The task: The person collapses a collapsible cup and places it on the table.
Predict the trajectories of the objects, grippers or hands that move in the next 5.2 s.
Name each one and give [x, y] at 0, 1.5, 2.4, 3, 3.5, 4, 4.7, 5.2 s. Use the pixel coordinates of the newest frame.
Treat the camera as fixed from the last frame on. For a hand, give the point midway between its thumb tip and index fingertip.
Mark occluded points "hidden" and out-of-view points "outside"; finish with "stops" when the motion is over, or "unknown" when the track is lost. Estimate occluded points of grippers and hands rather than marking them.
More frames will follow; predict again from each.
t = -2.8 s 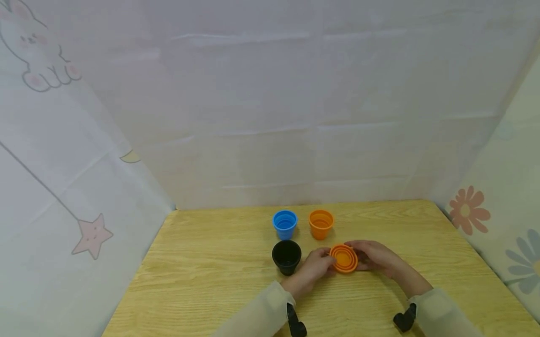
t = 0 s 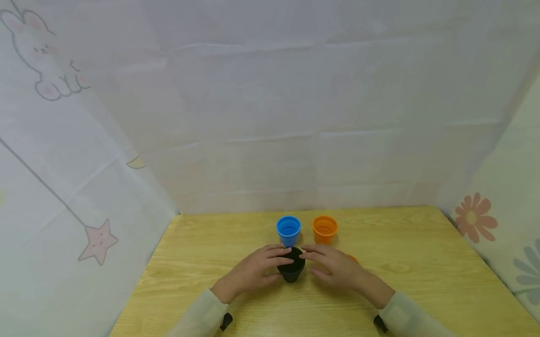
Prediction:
black collapsible cup: [291, 264] [295, 266] [297, 271] [296, 273] [296, 276] [297, 273] [299, 270] [297, 269]
left hand: [280, 270] [282, 258] stops

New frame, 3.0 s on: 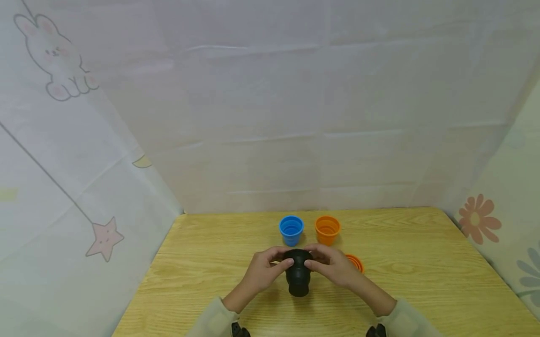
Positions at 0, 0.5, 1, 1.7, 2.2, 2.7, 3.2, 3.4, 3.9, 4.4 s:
left hand: [286, 256] [287, 260] [287, 259] [287, 260] [288, 258] [287, 259] [286, 259] [286, 261] [289, 265] [290, 269]

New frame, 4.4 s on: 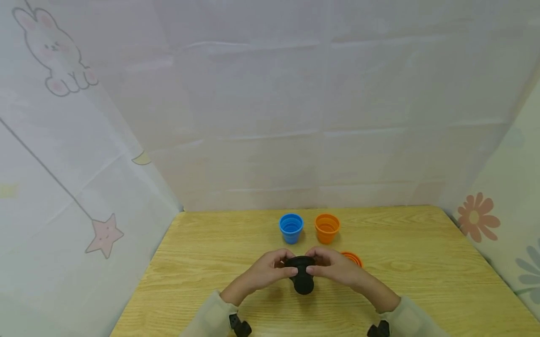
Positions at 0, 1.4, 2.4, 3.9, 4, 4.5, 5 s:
black collapsible cup: [302, 274] [297, 275] [296, 270] [298, 262] stops
left hand: [291, 266] [290, 266] [291, 260] [287, 252] [285, 251] [287, 255] [287, 256]
right hand: [297, 265] [295, 270] [292, 269] [298, 253] stops

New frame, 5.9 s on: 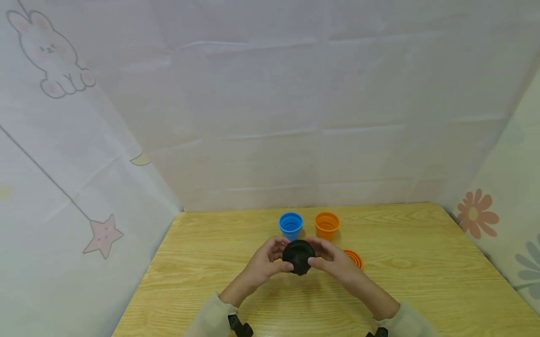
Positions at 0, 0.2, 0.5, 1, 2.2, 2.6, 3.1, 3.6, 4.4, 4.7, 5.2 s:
black collapsible cup: [299, 256] [300, 256] [300, 260] [300, 265] [301, 271] [302, 271] [303, 268] [305, 266] [303, 261] [304, 263] [304, 266]

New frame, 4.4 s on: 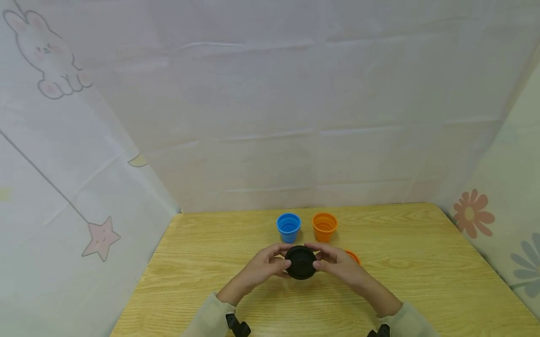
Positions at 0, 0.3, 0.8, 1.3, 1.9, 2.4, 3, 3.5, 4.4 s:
black collapsible cup: [300, 262] [301, 264] [302, 267] stops
left hand: [287, 255] [288, 257] [290, 262] [289, 265] [289, 264] [290, 262] stops
right hand: [303, 253] [302, 255] [300, 258] [298, 260] [298, 259] [298, 257] [300, 259] [298, 263] [300, 258]

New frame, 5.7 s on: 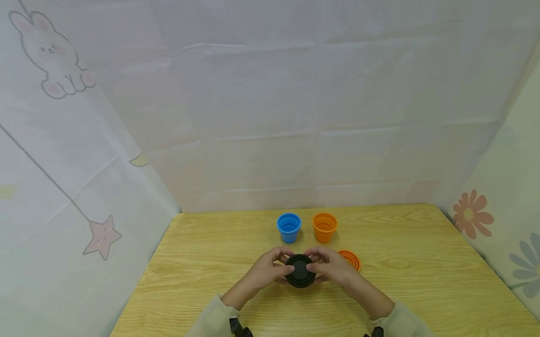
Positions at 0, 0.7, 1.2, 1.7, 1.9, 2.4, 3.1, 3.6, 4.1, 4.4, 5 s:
black collapsible cup: [300, 271] [296, 269] [295, 265] [296, 268] [297, 268] [297, 266] [292, 264] [289, 263] [288, 267] stops
left hand: [288, 261] [284, 261] [282, 264] [284, 273] [284, 275] [277, 257] [276, 257] [272, 257] [272, 261] [272, 264] [271, 267]

